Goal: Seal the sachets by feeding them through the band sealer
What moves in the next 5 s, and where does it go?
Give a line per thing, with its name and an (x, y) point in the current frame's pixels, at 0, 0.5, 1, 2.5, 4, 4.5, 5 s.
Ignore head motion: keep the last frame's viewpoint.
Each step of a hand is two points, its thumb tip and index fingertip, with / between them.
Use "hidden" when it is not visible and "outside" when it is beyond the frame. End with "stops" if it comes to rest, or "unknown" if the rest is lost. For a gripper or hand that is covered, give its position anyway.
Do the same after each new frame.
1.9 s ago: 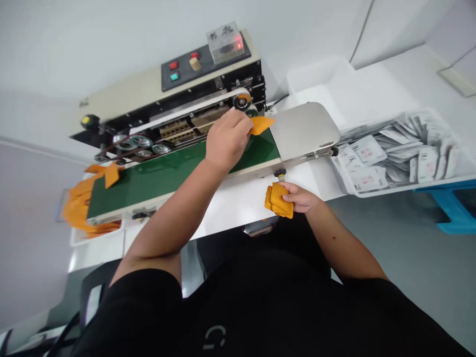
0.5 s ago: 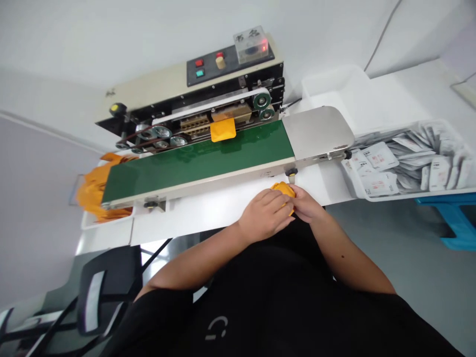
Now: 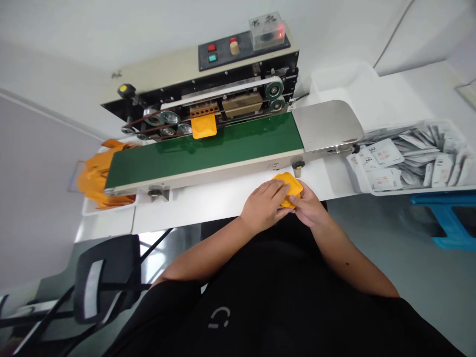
stack of orange sachets: (289, 189) (287, 189) (287, 189) (295, 180) (291, 181) (291, 182) (287, 185)
orange sachet: hidden hidden hidden hidden (291, 100) (275, 105) (239, 117)
left hand: (294, 211)/(290, 189) (285, 208)/(286, 186) (285, 200)/(288, 185) (275, 185)/(288, 182) (291, 110)/(289, 107) (281, 120)/(279, 116) (274, 197)/(276, 194)
right hand: (288, 195)/(289, 184) (287, 193)/(291, 183) (291, 195)/(290, 180) (298, 178)/(297, 170) (298, 180)/(294, 171) (298, 180)/(294, 172) (293, 182)/(291, 174)

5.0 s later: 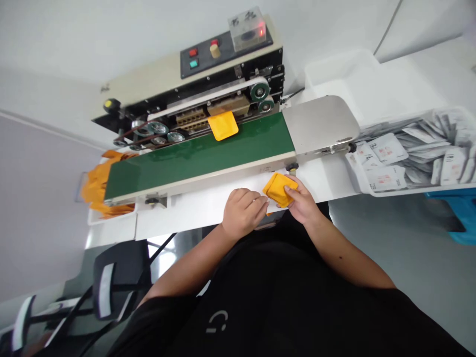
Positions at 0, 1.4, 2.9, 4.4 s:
stack of orange sachets: (280, 189) (277, 202) (283, 191) (278, 196)
orange sachet: hidden hidden (280, 107) (128, 165)
left hand: (265, 205)/(267, 201) (276, 217)/(286, 217) (267, 111)/(266, 116) (263, 206)/(261, 204)
right hand: (285, 187)/(284, 178) (278, 192)/(273, 185) (288, 186)/(283, 176) (281, 191)/(279, 182)

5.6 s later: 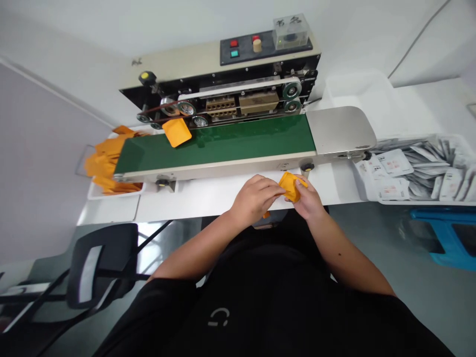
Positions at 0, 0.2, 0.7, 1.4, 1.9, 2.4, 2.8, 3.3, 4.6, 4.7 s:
orange sachet: hidden hidden (323, 111) (299, 101) (271, 126) (249, 148) (312, 127) (312, 103) (186, 120) (186, 120)
left hand: (280, 195)/(285, 192) (280, 179)/(283, 179) (304, 119)/(303, 121) (286, 109)/(288, 112) (268, 145)/(267, 134) (248, 166)/(253, 155) (292, 131)/(295, 132) (295, 108)/(293, 114) (287, 207)/(285, 202) (290, 209)/(291, 198)

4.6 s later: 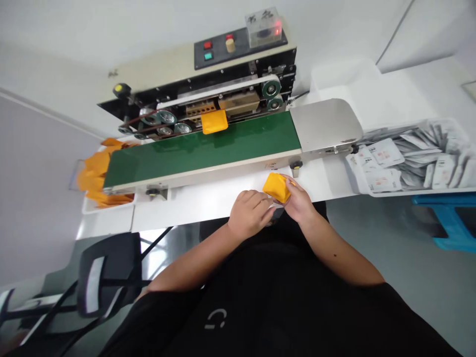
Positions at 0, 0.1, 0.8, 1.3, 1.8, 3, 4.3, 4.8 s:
orange sachet: hidden hidden hidden (290, 126) (297, 98) (232, 115) (133, 142) (133, 142)
orange sachet: hidden hidden hidden (295, 178) (310, 169) (301, 180) (237, 238) (295, 112)
left hand: (275, 209)/(273, 204) (279, 210)/(280, 200) (273, 202)/(277, 197) (269, 133)/(276, 133) (274, 106)/(273, 113) (223, 128)/(225, 119) (269, 214)/(278, 215) (271, 117)/(272, 123)
right hand: (286, 178)/(280, 177) (286, 180)/(279, 177) (291, 181)/(279, 177) (291, 177)/(290, 173) (293, 177)/(288, 174) (295, 181)/(292, 176) (277, 205)/(273, 199) (297, 188)/(289, 186)

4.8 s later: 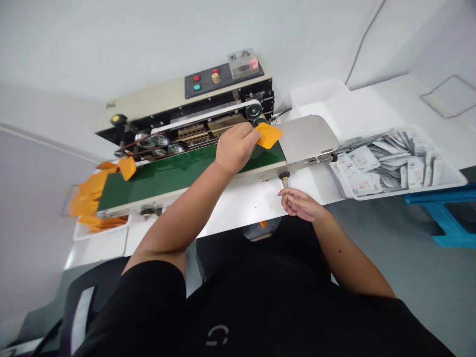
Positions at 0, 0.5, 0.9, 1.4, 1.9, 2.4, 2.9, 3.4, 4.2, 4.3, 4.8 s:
orange sachet: (269, 135) (272, 119) (252, 125) (118, 166) (118, 166) (118, 166) (118, 166) (118, 166) hidden hidden hidden
stack of white sachets: hidden hidden hidden hidden hidden hidden hidden hidden hidden (427, 124) (339, 172)
left hand: (255, 136)/(257, 140) (255, 126)/(254, 132) (239, 131)/(243, 133) (255, 218)/(249, 222) (247, 231)/(243, 239) (245, 232)/(241, 239) (246, 232)/(243, 238) (244, 232)/(240, 239) (247, 231)/(243, 237) (248, 230)/(245, 236) (293, 226)/(299, 217)
right hand: (287, 197)/(279, 196) (290, 197)/(280, 197) (291, 201)/(282, 200) (328, 230)/(315, 222) (403, 158)/(424, 141) (369, 162)/(386, 135) (358, 162)/(378, 139) (367, 156)/(373, 139) unknown

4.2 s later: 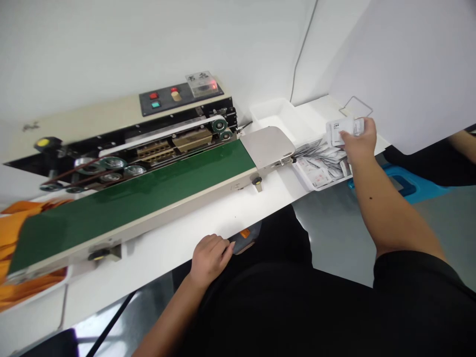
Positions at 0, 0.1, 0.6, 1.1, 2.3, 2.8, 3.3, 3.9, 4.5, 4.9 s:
stack of white sachets: hidden (347, 129) (299, 170) (268, 190) (279, 192) (286, 192) (286, 195) (266, 200) (258, 202) (254, 197)
white sachet: hidden hidden hidden hidden (242, 141) (234, 134) (214, 143) (79, 194) stops
left hand: (231, 243)/(228, 251) (232, 241)/(230, 249) (273, 223)/(276, 214) (273, 212)/(277, 194) (234, 148)/(234, 152) (228, 139)/(226, 146) (218, 154)/(214, 151) (265, 224)/(262, 212) (255, 220)/(260, 213) (251, 223)/(259, 215)

